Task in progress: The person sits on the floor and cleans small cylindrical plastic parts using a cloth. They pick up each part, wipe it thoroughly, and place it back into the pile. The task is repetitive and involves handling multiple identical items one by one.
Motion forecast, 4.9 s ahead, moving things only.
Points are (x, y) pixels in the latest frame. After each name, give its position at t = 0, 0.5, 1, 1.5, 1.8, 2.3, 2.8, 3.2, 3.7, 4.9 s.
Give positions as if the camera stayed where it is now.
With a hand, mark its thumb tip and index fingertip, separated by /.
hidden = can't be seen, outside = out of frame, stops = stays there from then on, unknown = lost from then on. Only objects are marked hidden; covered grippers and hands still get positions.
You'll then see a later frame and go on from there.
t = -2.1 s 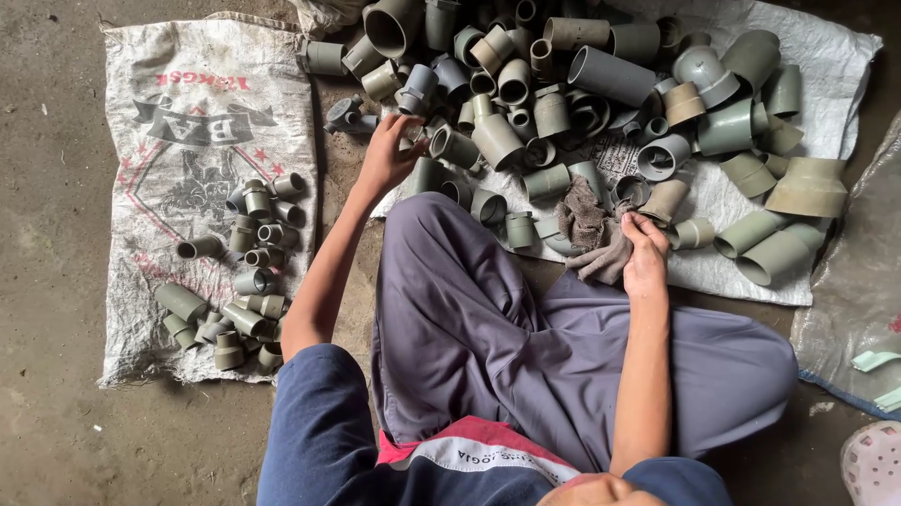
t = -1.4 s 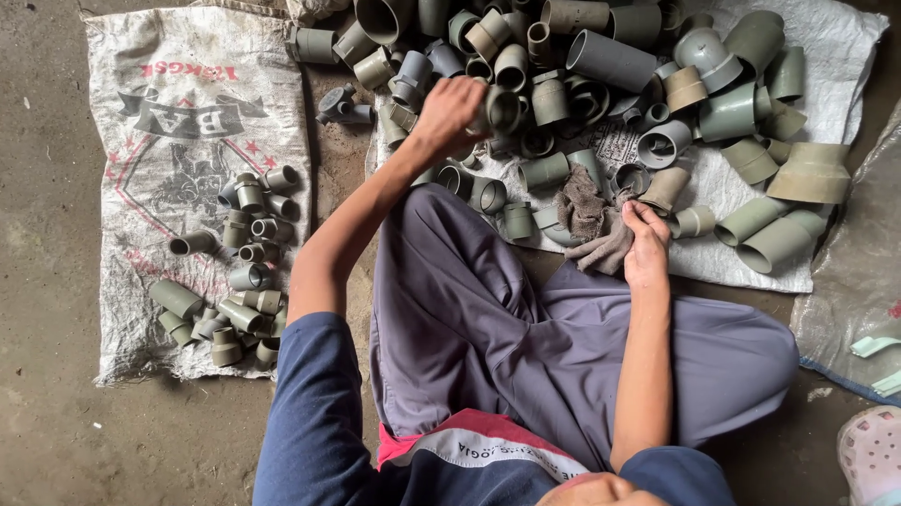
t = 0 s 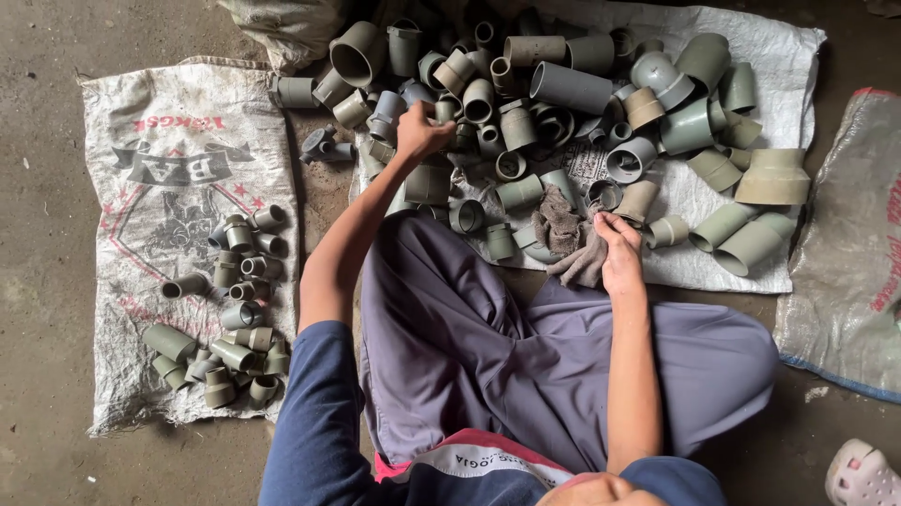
brown-grey cloth rag: (569, 239) (567, 243) (570, 246) (574, 245) (572, 247) (575, 245) (595, 256) (656, 268) (809, 323) hidden
small pale green pipe fitting: hidden (386, 153) (402, 148) (448, 136) (456, 127) (434, 129) (532, 191) (562, 208) (604, 211) (623, 246)
left hand: (455, 125)/(436, 110) (397, 158)/(391, 155) (410, 150)/(403, 129) (506, 140)/(478, 137) (496, 123)/(475, 135) (480, 141)/(468, 139) (568, 215)/(556, 201) (595, 239)/(576, 227) (630, 211)/(620, 203) (619, 280)/(627, 269)
right hand: (594, 212)/(596, 213) (593, 215)/(594, 216) (591, 221)/(590, 221) (596, 217)/(597, 216) (591, 215)/(592, 215) (591, 215)/(591, 215) (644, 215)/(646, 214) (742, 250)/(747, 250) outside unknown

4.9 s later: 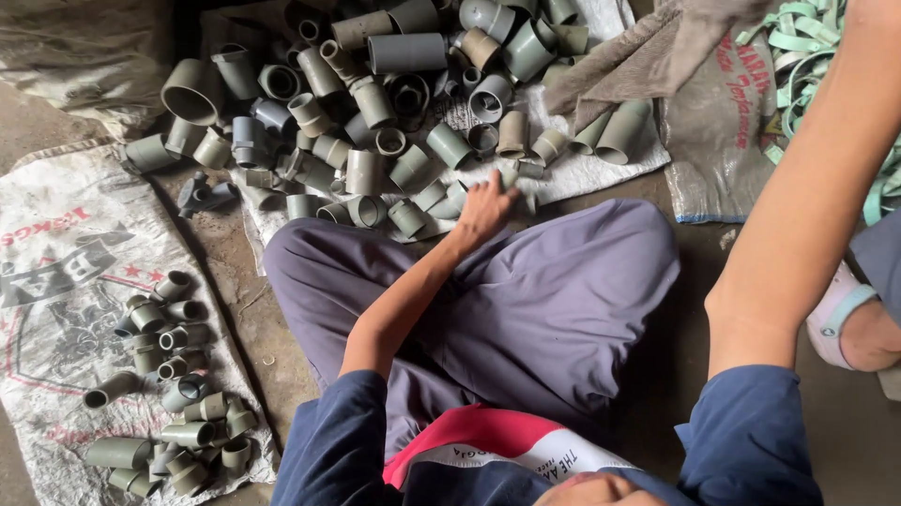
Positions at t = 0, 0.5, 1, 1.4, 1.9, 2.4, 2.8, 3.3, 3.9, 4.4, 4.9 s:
small pale green pipe fitting: (507, 179) (434, 171) (442, 169) (444, 175) (457, 182) (454, 190) (452, 194) (459, 191) (438, 168) (446, 165) (451, 174)
left hand: (516, 211)/(519, 197) (448, 176)/(427, 154) (438, 181)/(435, 163) (434, 183)/(437, 167) (442, 185)/(451, 173) (442, 182)/(458, 171) (439, 179)/(442, 190) (445, 185)/(448, 189) (426, 174)/(432, 173) (437, 181)/(439, 166) (436, 179)/(442, 168)

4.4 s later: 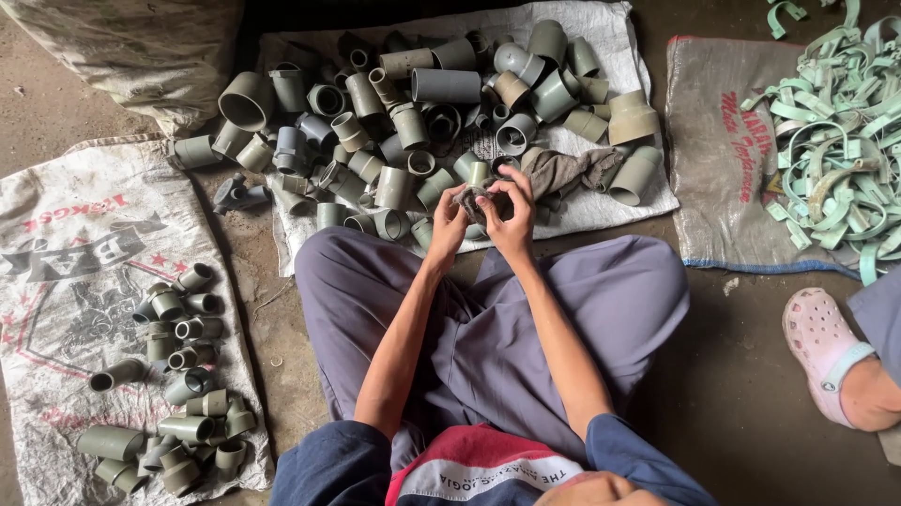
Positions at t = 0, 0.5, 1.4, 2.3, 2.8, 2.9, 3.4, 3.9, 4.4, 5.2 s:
small pale green pipe fitting: (477, 180) (480, 189) (481, 182) (464, 186) (470, 185) (472, 186) (480, 195) (479, 207) stops
left hand: (466, 196)/(468, 183) (465, 193)/(471, 185) (474, 195)/(471, 194) (477, 199)/(458, 177) (465, 191)/(464, 180) (468, 193)/(465, 180) (470, 197)/(477, 189) (471, 198)/(480, 195) (469, 201)/(464, 206) (467, 200)/(481, 209)
right hand: (476, 194)/(490, 192) (483, 194)/(495, 188) (479, 191)/(477, 204) (467, 203)/(475, 197) (479, 184)/(484, 184) (480, 183)/(484, 181) (495, 184)/(496, 187) (493, 192)/(496, 192) (489, 187)/(487, 193) (490, 208)/(494, 208)

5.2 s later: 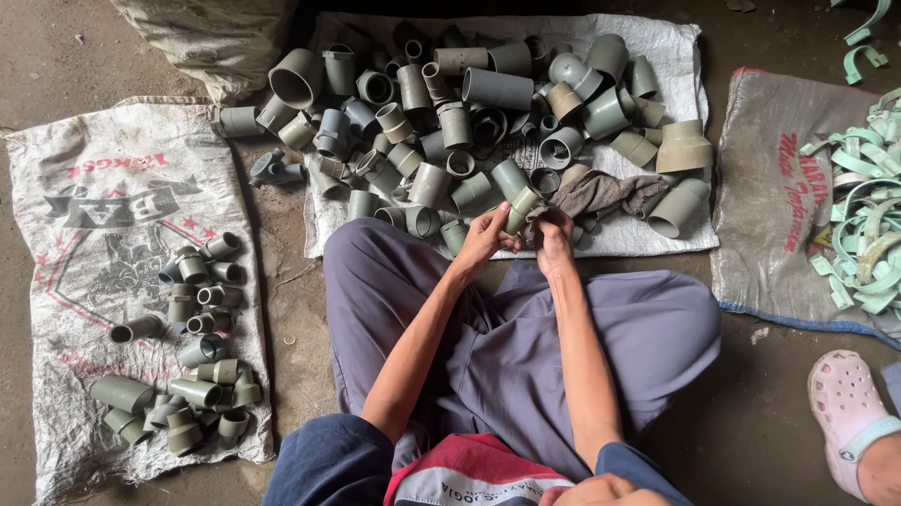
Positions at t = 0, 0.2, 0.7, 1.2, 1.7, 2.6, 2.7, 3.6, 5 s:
left hand: (508, 204)/(520, 216) (510, 204)/(518, 214) (525, 221)/(506, 204) (513, 210)/(511, 214) (513, 207)/(511, 198) (507, 202)/(510, 202) (503, 200)/(502, 197) (505, 193)/(515, 216) (509, 201)/(507, 188)
right hand: (530, 216)/(534, 216) (523, 205)/(525, 208) (525, 202)/(529, 201) (535, 194)/(538, 193) (526, 190)/(548, 194) (528, 199)/(530, 202) (528, 195)/(527, 201) (525, 191)/(516, 202) (526, 190)/(520, 195)

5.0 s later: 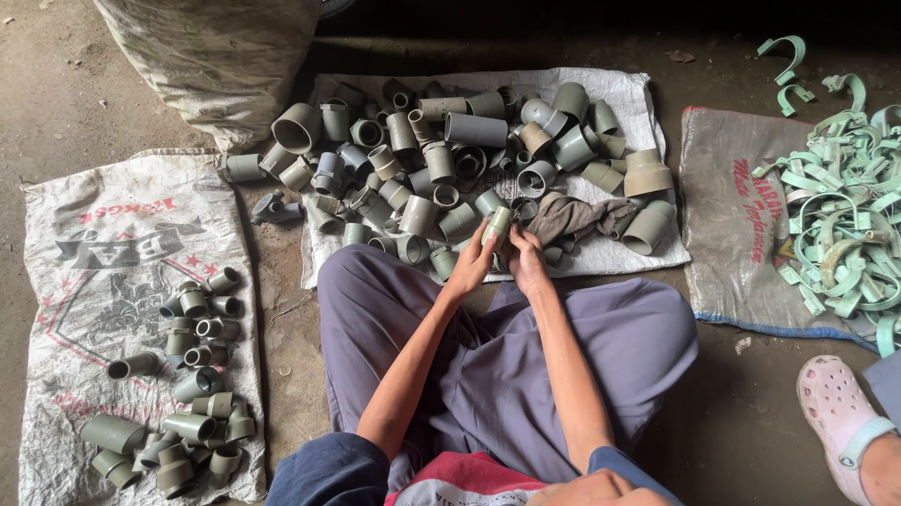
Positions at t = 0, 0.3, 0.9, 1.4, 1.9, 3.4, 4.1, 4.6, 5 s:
small pale green pipe fitting: (497, 226) (494, 227) (494, 235) (493, 230) (488, 242) (484, 227) (484, 239) (480, 224) (490, 231)
left hand: (492, 232)/(490, 221) (491, 234)/(484, 229) (494, 236)/(493, 232) (484, 227)/(488, 231) (481, 232)/(494, 230) (469, 233)/(483, 229) (472, 234)/(483, 236) (477, 237)/(486, 227) (477, 240)/(493, 230)
right hand: (507, 222)/(502, 227) (511, 222)/(518, 214) (508, 226)/(513, 217) (502, 228)/(511, 216) (495, 229)/(500, 225) (498, 226)/(499, 220) (500, 228)/(500, 221) (492, 237)/(493, 231) (504, 229)/(505, 223)

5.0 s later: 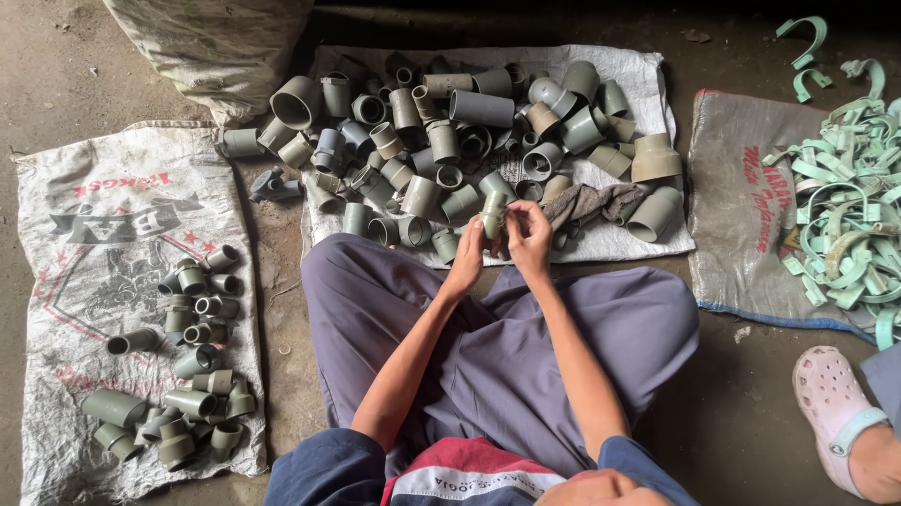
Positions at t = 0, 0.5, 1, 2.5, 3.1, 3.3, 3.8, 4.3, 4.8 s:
left hand: (479, 223)/(496, 213) (475, 218)/(495, 211) (497, 233)/(490, 209) (492, 227)/(500, 215) (494, 229)/(505, 215) (489, 223)/(501, 208) (484, 224)/(495, 210) (492, 227)/(496, 209) (479, 221)/(487, 219)
right hand: (507, 212)/(508, 206) (504, 206)/(506, 201) (509, 201)/(508, 197) (504, 213)/(507, 209) (515, 204)/(515, 200) (528, 204)/(528, 199) (508, 213)/(509, 213) (506, 210)/(506, 207) (502, 218)/(503, 215)

